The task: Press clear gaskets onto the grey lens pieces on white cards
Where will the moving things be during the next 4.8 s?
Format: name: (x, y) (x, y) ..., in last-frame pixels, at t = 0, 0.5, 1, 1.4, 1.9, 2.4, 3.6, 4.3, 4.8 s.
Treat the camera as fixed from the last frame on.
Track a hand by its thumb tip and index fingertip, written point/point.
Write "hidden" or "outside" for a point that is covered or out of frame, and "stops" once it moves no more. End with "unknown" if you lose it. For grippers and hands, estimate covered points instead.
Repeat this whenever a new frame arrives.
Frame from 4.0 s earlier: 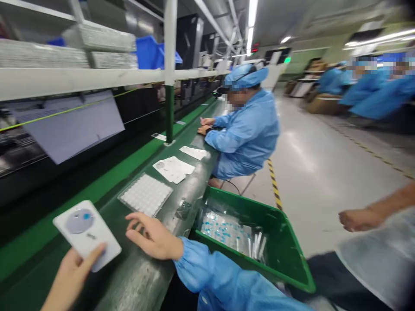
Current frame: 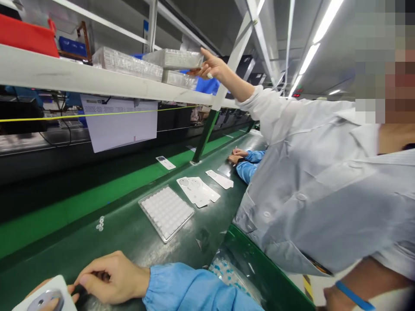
small blue protective film tab: hidden hidden hidden (57, 307) (63, 298) hidden (73, 303) stops
right hand: (79, 285)/(72, 284) (82, 282)/(75, 287) (80, 284)/(75, 285) (83, 283)/(75, 290) (158, 216)/(155, 221) (78, 292)/(62, 294) (78, 294)/(74, 300) (85, 295)/(73, 307) (84, 293)/(75, 304)

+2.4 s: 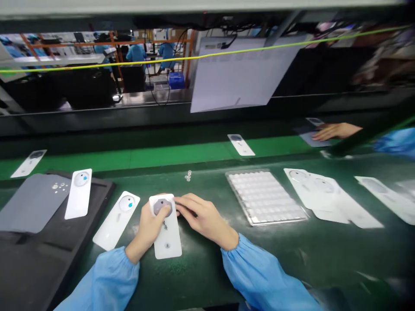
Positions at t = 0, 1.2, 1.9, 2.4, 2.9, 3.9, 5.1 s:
left hand: (171, 206)/(169, 198) (175, 211)/(174, 196) (170, 208)/(171, 193) (173, 209)/(172, 193) (174, 209)/(173, 193) (174, 208)/(171, 191) (171, 209)/(166, 189)
right hand: (180, 208)/(170, 202) (178, 209)/(175, 210) (181, 212)/(173, 213) (181, 210)/(175, 213) (183, 209)/(177, 212) (186, 210)/(180, 213) (185, 208)/(180, 210)

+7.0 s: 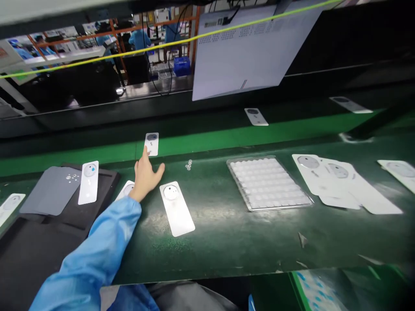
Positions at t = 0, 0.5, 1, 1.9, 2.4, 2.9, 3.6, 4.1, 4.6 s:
white card with grey lens piece: (177, 208) (177, 208) (177, 208) (176, 205) (176, 198) (176, 191) (177, 197) stops
white card with grey lens piece and blue tab: (152, 144) (144, 138) (74, 195) hidden hidden hidden (81, 200) stops
small clear gasket: hidden hidden hidden hidden (197, 163) (195, 182) (183, 191) (182, 192) (185, 190)
left hand: (163, 166)/(146, 148) (152, 139)/(143, 134) (84, 208)/(63, 193) (176, 194)/(167, 181) unknown

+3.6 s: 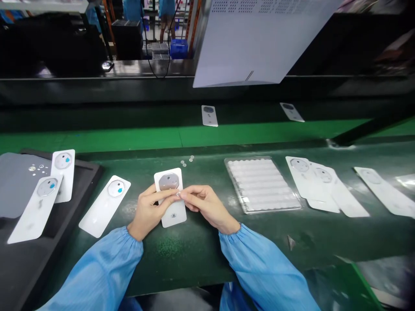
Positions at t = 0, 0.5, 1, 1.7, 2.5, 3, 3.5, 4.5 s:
white card with grey lens piece: (171, 198) (169, 199) (170, 198) (171, 202) (171, 204) (172, 205) stops
left hand: (177, 196)/(179, 191) (175, 197)/(182, 190) (174, 195)/(174, 189) (176, 196)/(179, 195) (179, 199)/(180, 190) (181, 200)/(181, 193) (180, 201)/(180, 204) (180, 203)/(178, 208)
right hand: (181, 194)/(180, 200) (181, 198)/(181, 201) (181, 199)/(178, 193) (180, 195)/(177, 198) (181, 193)/(182, 199) (180, 196)/(182, 199) (182, 192)/(182, 196) (178, 192)/(185, 191)

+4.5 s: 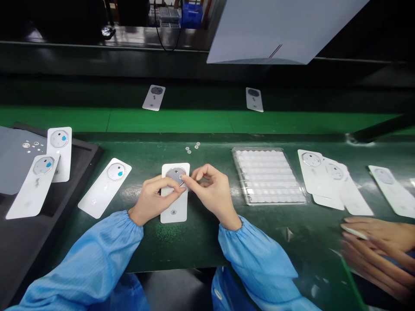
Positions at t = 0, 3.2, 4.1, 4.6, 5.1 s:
white card with grey lens piece: (174, 193) (178, 171) (284, 196) (269, 198) (266, 199)
left hand: (182, 190)/(180, 194) (180, 180)/(164, 168) (327, 195)/(294, 184) (302, 191)/(282, 187) (285, 181)/(271, 181)
right hand: (181, 179)/(188, 178) (349, 150)/(351, 148) outside (350, 260)/(316, 245) (297, 195)/(288, 185)

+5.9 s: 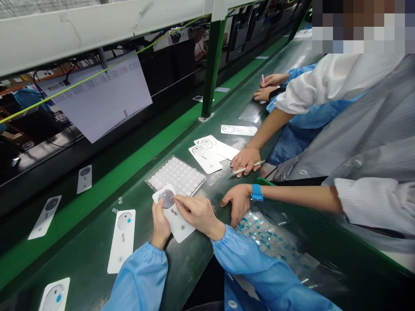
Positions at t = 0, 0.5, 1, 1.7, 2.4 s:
white card with grey lens piece: (174, 213) (175, 213) (170, 205) (172, 211) hidden
left hand: (161, 199)/(166, 196) (162, 197)/(168, 195) (164, 194)/(171, 190) (170, 196)/(173, 194) unknown
right hand: (178, 202)/(173, 201) (175, 209)/(168, 203) (262, 230)/(266, 219) (184, 214)/(178, 209) (185, 200)/(180, 192)

